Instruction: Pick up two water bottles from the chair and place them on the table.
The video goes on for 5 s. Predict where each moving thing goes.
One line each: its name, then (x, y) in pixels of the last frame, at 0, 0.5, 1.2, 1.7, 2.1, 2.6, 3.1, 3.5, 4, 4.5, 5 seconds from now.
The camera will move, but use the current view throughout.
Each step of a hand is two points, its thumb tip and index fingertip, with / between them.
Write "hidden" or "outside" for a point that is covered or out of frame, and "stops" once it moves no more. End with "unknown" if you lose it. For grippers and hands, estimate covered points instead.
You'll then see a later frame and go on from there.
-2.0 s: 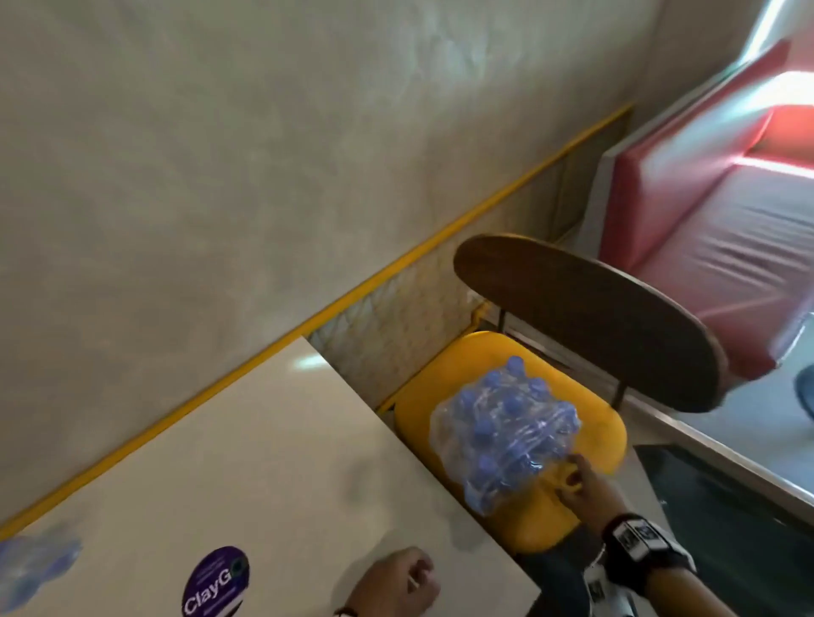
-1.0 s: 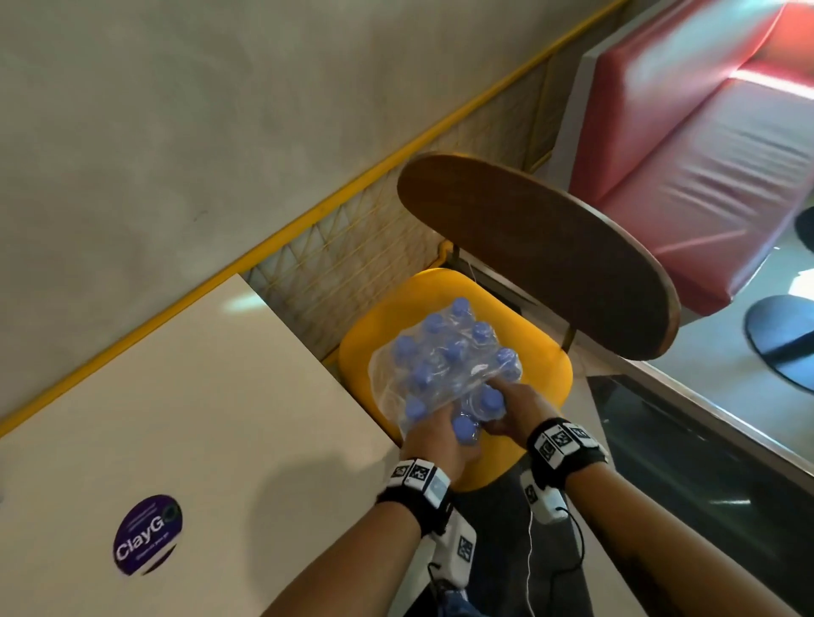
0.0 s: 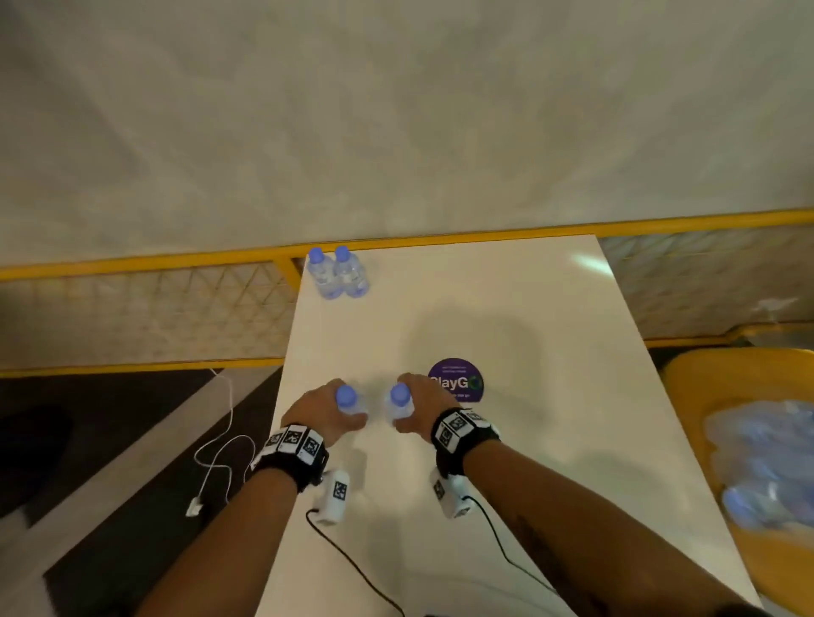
small blue-capped water bottle: (399, 402) (374, 396) stops
small blue-capped water bottle: hidden hidden hidden (789, 477) (800, 494) outside (699, 484) (460, 394) (410, 394) stops
small blue-capped water bottle: hidden hidden hidden outside outside outside outside (531, 432) (445, 394) stops
left hand: (374, 423)/(354, 404) (353, 415)/(342, 412) (642, 531)/(619, 509) outside outside outside (748, 532)/(724, 480) (474, 422)/(461, 386) (412, 417)/(402, 382) (407, 414)/(400, 384) (481, 415)/(456, 372)
right hand: (399, 429)/(404, 396) (367, 423)/(374, 397) (723, 544)/(730, 536) outside outside outside (809, 575)/outside (523, 458)/(536, 434) (441, 423)/(445, 382) (439, 424)/(446, 381) (485, 436)/(495, 397)

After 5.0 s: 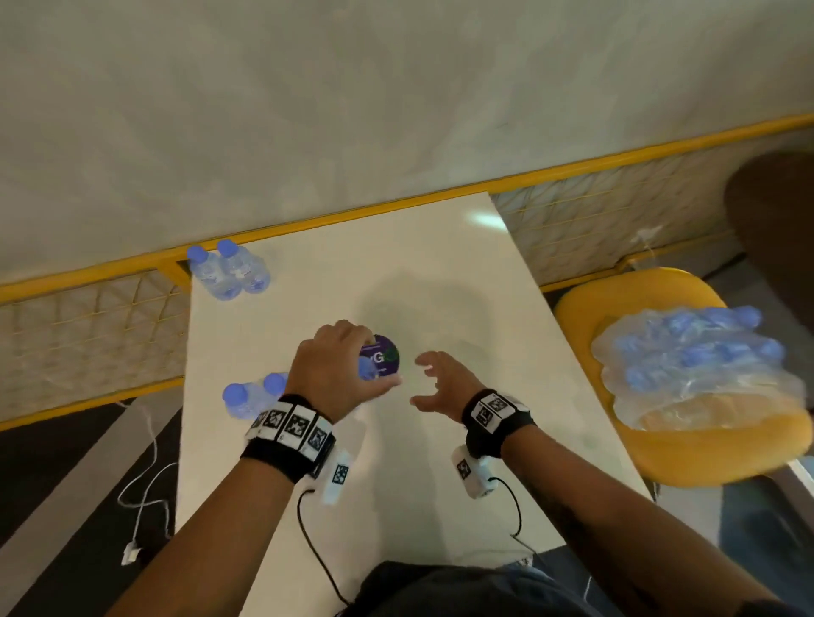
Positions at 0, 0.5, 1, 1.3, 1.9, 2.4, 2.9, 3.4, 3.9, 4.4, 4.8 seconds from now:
small blue-capped water bottle: hidden hidden hidden (698, 409) (501, 415) (277, 448) (254, 439) stops
small blue-capped water bottle: hidden hidden hidden (729, 398) (583, 433) (330, 437) (295, 423) (289, 426) stops
small blue-capped water bottle: hidden hidden hidden hidden hidden hidden hidden hidden (678, 333) (683, 335) (693, 342)
small blue-capped water bottle: hidden hidden hidden hidden hidden hidden hidden hidden (778, 363) (763, 363) (748, 362)
left hand: (392, 385)/(364, 347) (734, 470)/(707, 416) (704, 397)/(682, 387) (732, 432)/(716, 399) (521, 445)/(497, 412) (300, 474)/(276, 451) (265, 456)/(243, 435) (314, 470)/(284, 471) (698, 468)/(679, 430) (675, 419)/(671, 383) (684, 400)/(671, 383)
right hand: (406, 403)/(412, 363) (732, 427)/(748, 404) (694, 384)/(704, 368) (706, 409)/(722, 401) (569, 464)/(583, 432) (334, 469)/(336, 431) (289, 455)/(303, 419) (381, 464)/(391, 443) (703, 422)/(715, 417) (714, 393)/(712, 382) (712, 378)/(723, 390)

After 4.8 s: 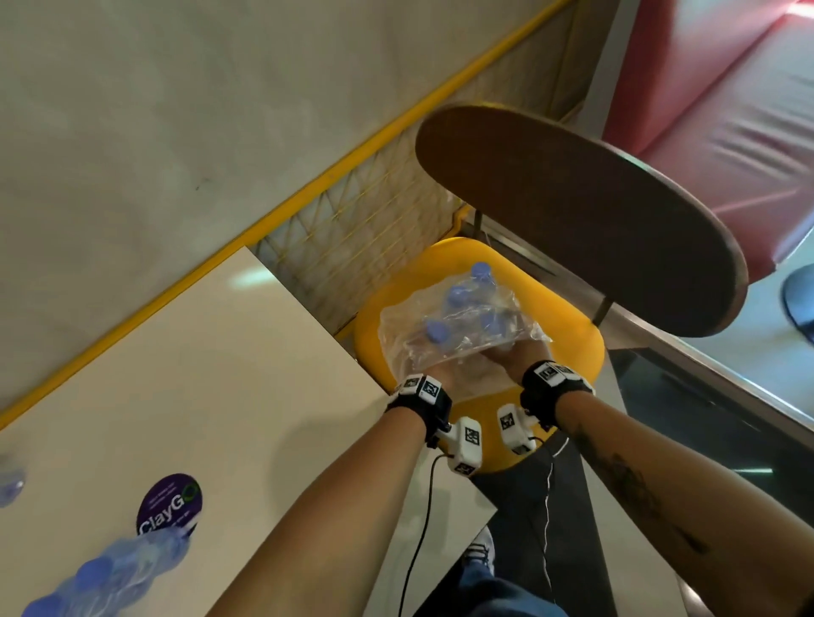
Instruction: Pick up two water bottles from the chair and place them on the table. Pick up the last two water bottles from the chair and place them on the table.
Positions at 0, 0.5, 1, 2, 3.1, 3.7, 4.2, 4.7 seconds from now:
small blue-capped water bottle: (438, 336) (341, 502) outside hidden hidden hidden hidden outside
small blue-capped water bottle: (496, 324) (447, 461) (184, 608) (135, 612) stops
small blue-capped water bottle: (459, 303) (459, 303) hidden hidden (462, 301) (475, 318) (491, 391) (260, 498)
small blue-capped water bottle: (481, 281) (481, 281) (481, 281) (481, 281) (481, 281) (494, 297) (487, 335) (455, 481)
clear plastic bottle pack wrap: (458, 331) (458, 331) (458, 331) (458, 331) (458, 331) (466, 329) (468, 337) (497, 343)
left hand: (459, 392)/(452, 374) (364, 528)/(355, 472) outside outside (477, 326)/(473, 326) (491, 354)/(472, 345) (501, 407)/(494, 389) (291, 525)/(281, 460)
right hand: (482, 350)/(504, 350) (446, 493)/(449, 453) outside/(202, 599) outside/(184, 568) (477, 331)/(482, 309) (512, 366)/(510, 340) (473, 366)/(500, 330) (457, 519)/(456, 470)

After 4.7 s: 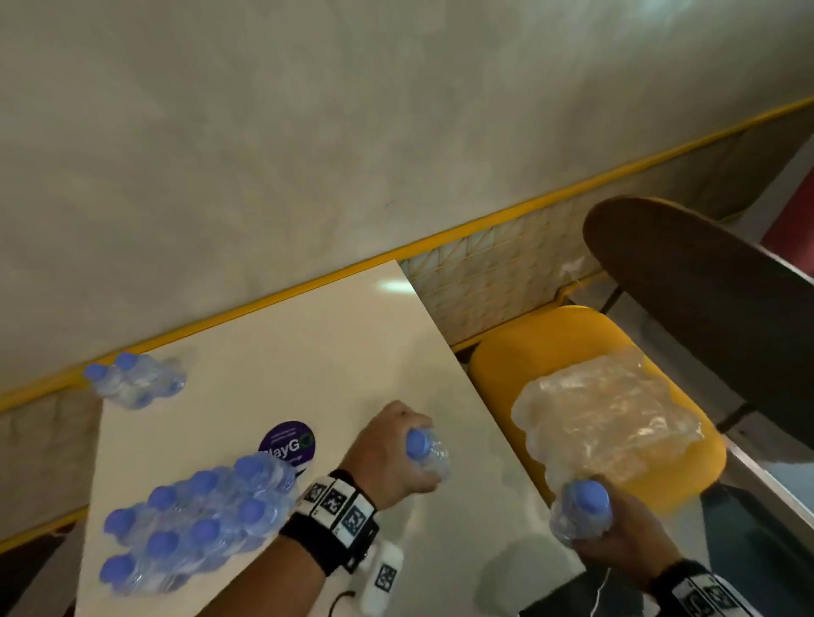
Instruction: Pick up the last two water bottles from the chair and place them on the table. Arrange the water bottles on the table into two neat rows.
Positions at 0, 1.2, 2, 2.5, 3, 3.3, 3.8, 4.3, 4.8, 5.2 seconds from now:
small blue-capped water bottle: (137, 523) (137, 523) (137, 523) (132, 535) (138, 507) (130, 428) (132, 414) (117, 407) stops
small blue-capped water bottle: (137, 572) (137, 572) (137, 572) (115, 586) (62, 471) (110, 431) (119, 419) (105, 416) stops
small blue-capped water bottle: (178, 550) (178, 550) (178, 550) (178, 550) (178, 550) (178, 550) (178, 550) (178, 550) (178, 549) (149, 542)
small blue-capped water bottle: (427, 450) (293, 461) (270, 453) stops
small blue-capped water bottle: (581, 510) (302, 502) (296, 496) stops
left hand: (441, 484)/(434, 432) (291, 479)/(294, 450) (113, 553)/(117, 528) (95, 590)/(97, 580) (35, 463)/(33, 468) (79, 423)/(79, 427) (86, 402)/(92, 399) (78, 421)/(58, 394) (175, 567)/(171, 528) (119, 543)/(125, 525)
right hand: (569, 550)/(575, 505) (306, 529)/(315, 490) (249, 560)/(266, 542) (97, 534)/(91, 520) (104, 509)/(109, 475) (110, 429)/(120, 411) (89, 385)/(111, 363) (104, 413)/(106, 392) (159, 519)/(148, 513) (152, 485)/(155, 479)

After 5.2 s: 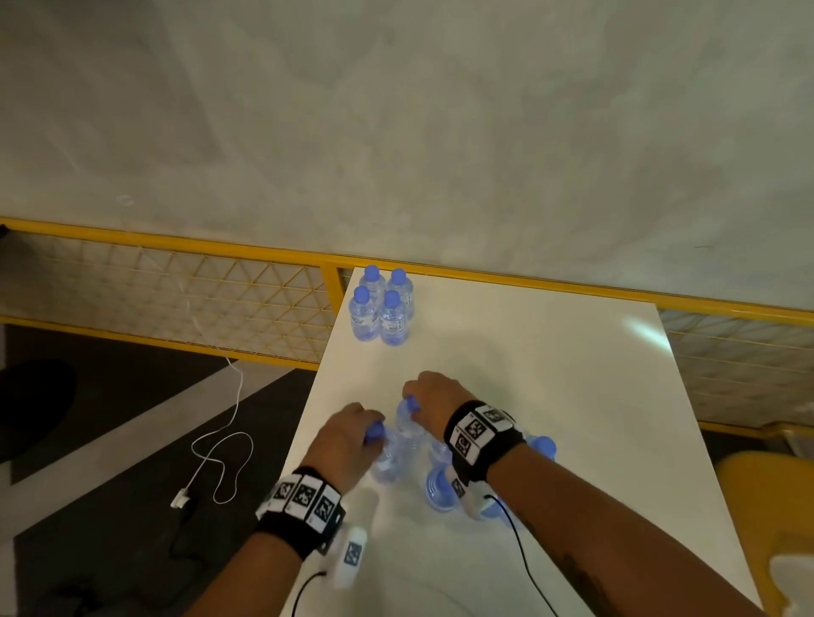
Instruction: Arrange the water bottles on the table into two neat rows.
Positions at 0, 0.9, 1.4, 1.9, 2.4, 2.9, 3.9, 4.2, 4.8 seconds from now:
small blue-capped water bottle: (411, 420) (442, 322) (423, 320) stops
small blue-capped water bottle: (449, 439) (449, 439) (449, 439) (449, 439) (451, 441) (461, 312) (458, 293) stops
small blue-capped water bottle: (489, 452) (489, 452) (489, 452) (489, 452) (483, 452) (486, 383) (455, 323) (465, 319) (465, 319)
small blue-capped water bottle: (384, 450) (430, 297) (429, 286) stops
left hand: (377, 441)/(381, 427) (423, 289)/(427, 284) (420, 296)/(431, 270) (447, 339)/(452, 331) (443, 432)/(446, 427) (459, 299)/(460, 289) (446, 292)/(459, 275) (455, 294)/(461, 279) (450, 493)/(451, 483)
right hand: (417, 409)/(415, 402) (448, 305)/(448, 304) (427, 303)/(426, 287) (449, 369)/(450, 357) (496, 452)/(484, 437) (491, 384)/(490, 371) (456, 306)/(456, 300) (470, 336)/(473, 314) (502, 508)/(493, 495)

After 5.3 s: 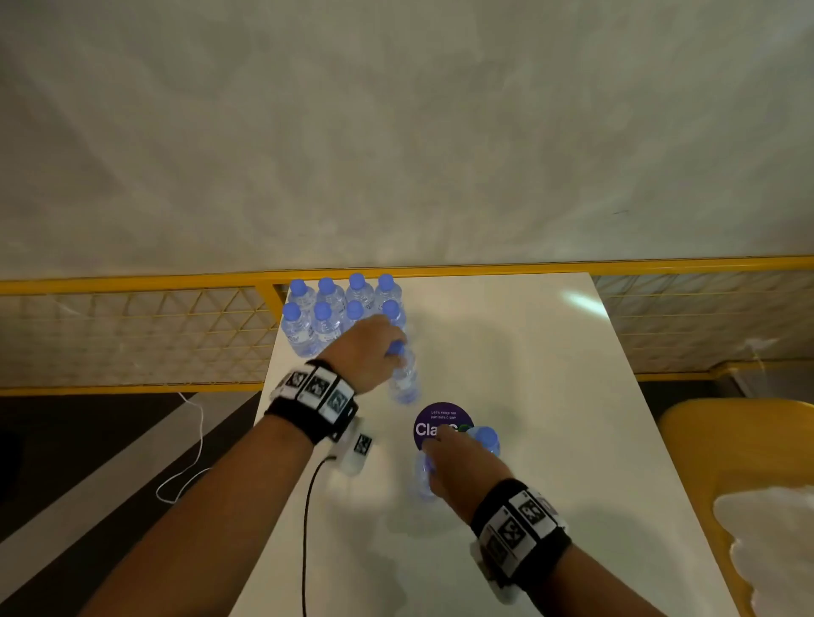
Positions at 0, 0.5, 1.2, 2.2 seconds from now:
small blue-capped water bottle: (402, 371) (426, 298) (421, 287) (420, 286)
small blue-capped water bottle: (429, 473) (433, 357) (422, 321) (428, 318)
left hand: (398, 365)/(394, 361) (422, 285)/(427, 280) (412, 288)/(423, 274) (480, 464)/(500, 439)
right hand: (438, 469)/(432, 459) (437, 347)/(438, 338) (426, 309)/(423, 295) (478, 512)/(470, 472)

